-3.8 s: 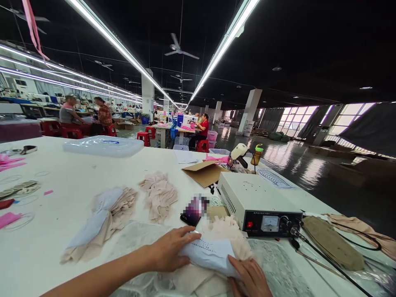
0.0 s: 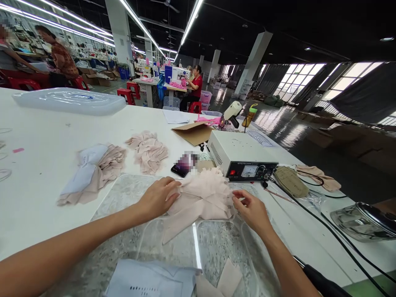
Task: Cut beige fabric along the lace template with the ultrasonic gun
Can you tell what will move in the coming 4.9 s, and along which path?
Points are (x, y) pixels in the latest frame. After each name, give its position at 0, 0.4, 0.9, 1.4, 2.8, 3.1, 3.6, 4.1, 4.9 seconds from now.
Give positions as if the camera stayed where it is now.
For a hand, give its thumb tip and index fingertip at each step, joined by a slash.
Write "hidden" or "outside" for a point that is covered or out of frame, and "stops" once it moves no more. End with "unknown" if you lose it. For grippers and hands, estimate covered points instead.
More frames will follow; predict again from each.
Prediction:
white paper template: (153, 280) (176, 282) (189, 250) (170, 266) (158, 283) (164, 272) (179, 263) (188, 274) hidden
sheer beige fabric piece: (222, 282) (213, 290) (228, 249) (238, 249) (183, 255) (202, 264) (216, 263) (229, 276) (218, 258)
left hand: (176, 193)/(180, 186) (167, 260)/(167, 271) (187, 237)/(192, 233) (221, 232)/(220, 237) (193, 243)/(200, 236) (191, 239)/(201, 240) (193, 237)/(202, 244) (201, 275)/(200, 257) unknown
right hand: (232, 196)/(231, 196) (224, 291)/outside (242, 238)/(238, 227) (245, 258)/(242, 261) (202, 275)/(189, 219) (229, 238)/(225, 239) (224, 248)/(222, 253) (225, 250)/(227, 257) (247, 253)/(239, 244)

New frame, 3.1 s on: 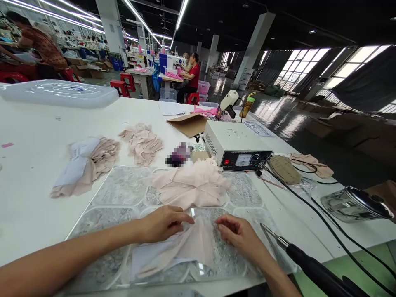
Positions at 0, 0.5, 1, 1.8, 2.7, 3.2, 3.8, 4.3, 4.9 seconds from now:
white paper template: (155, 254) (168, 245) (178, 256) hidden (171, 246) (169, 243) (168, 243) hidden hidden
sheer beige fabric piece: (189, 246) (200, 245) (213, 258) (197, 244) (207, 249) (205, 244) (204, 248) (200, 247) (199, 245)
left hand: (182, 225)/(193, 225) (184, 223)/(193, 229) (192, 256)/(191, 241) unknown
right hand: (218, 223)/(216, 223) (214, 232)/(212, 236) (215, 233)/(216, 240) (236, 235)/(228, 228) (245, 226)/(243, 221) (246, 214)/(246, 223) (244, 220)/(242, 225) (240, 216)/(238, 221) (253, 228)/(249, 232)

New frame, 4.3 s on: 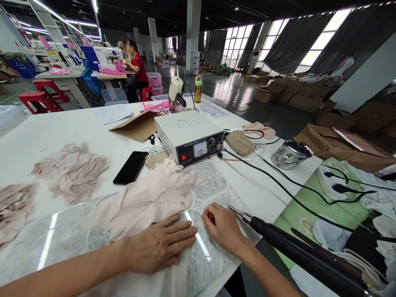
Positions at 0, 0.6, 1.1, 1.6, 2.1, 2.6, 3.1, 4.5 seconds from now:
sheer beige fabric piece: (170, 276) (166, 276) (158, 277) (158, 277) (158, 276) (157, 277) (157, 276) (150, 282)
black ultrasonic gun: (297, 251) (297, 251) (297, 251) (284, 239) (270, 226) (251, 216) (248, 215) (227, 214)
right hand: (206, 214)/(206, 221) (219, 223)/(217, 228) (258, 248)/(255, 250) unknown

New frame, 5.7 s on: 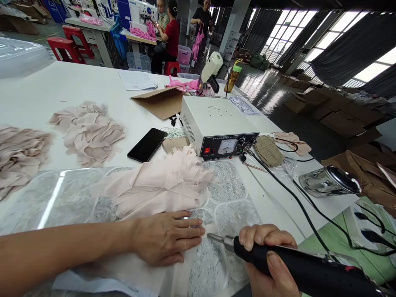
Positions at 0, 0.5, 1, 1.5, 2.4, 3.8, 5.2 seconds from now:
white paper template: (99, 283) (98, 285) outside (102, 244) (115, 254) (128, 255) (122, 248)
sheer beige fabric piece: (152, 274) (150, 276) (175, 291) (168, 269) (152, 256) (161, 255) (152, 250)
black ultrasonic gun: (294, 266) (309, 276) (319, 279) outside outside outside hidden
left hand: (186, 261)/(203, 243) (185, 262)/(202, 244) (184, 286)/(200, 257) outside/(172, 287) outside/(190, 281) outside/(195, 275) outside/(197, 280)
right hand: (274, 249)/(269, 247) (283, 253)/(280, 249) (278, 250)/(275, 244) (279, 266)/(279, 261) outside outside unknown

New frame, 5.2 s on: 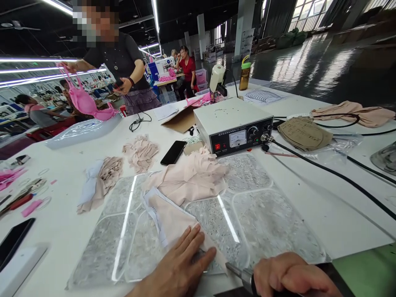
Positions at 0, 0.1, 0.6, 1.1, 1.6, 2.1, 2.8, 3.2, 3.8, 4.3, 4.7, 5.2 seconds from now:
black ultrasonic gun: hidden hidden hidden (288, 296) (285, 293) (268, 279) (269, 275) (264, 264) (263, 259) (256, 249) (253, 244) (248, 240)

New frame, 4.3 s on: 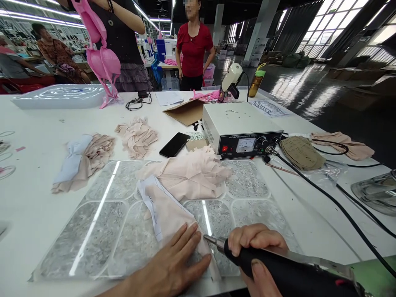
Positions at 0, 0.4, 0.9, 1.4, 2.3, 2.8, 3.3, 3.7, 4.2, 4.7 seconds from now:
white paper template: (153, 210) (155, 208) (154, 207) (153, 207) (153, 209) (148, 197) (176, 271) (188, 260) (187, 253) (190, 250)
sheer beige fabric piece: (175, 218) (176, 217) (174, 216) (174, 215) (174, 218) (180, 243) (203, 238) (206, 251) (206, 247) (202, 246)
black ultrasonic gun: (282, 267) (278, 262) (271, 256) (265, 247) (275, 268) (281, 279) outside outside outside outside
left hand: (194, 263)/(209, 258) (198, 263)/(209, 256) (198, 262)/(208, 256) (198, 263)/(209, 256) (195, 271)/(207, 257) (191, 234)/(194, 231) (206, 211)/(213, 198) (227, 228)/(237, 227) (226, 225)/(236, 224) (231, 235)/(249, 242)
right hand: (255, 252)/(257, 252) (253, 249)/(254, 247) (242, 240)/(244, 239) (238, 233)/(240, 232) unknown

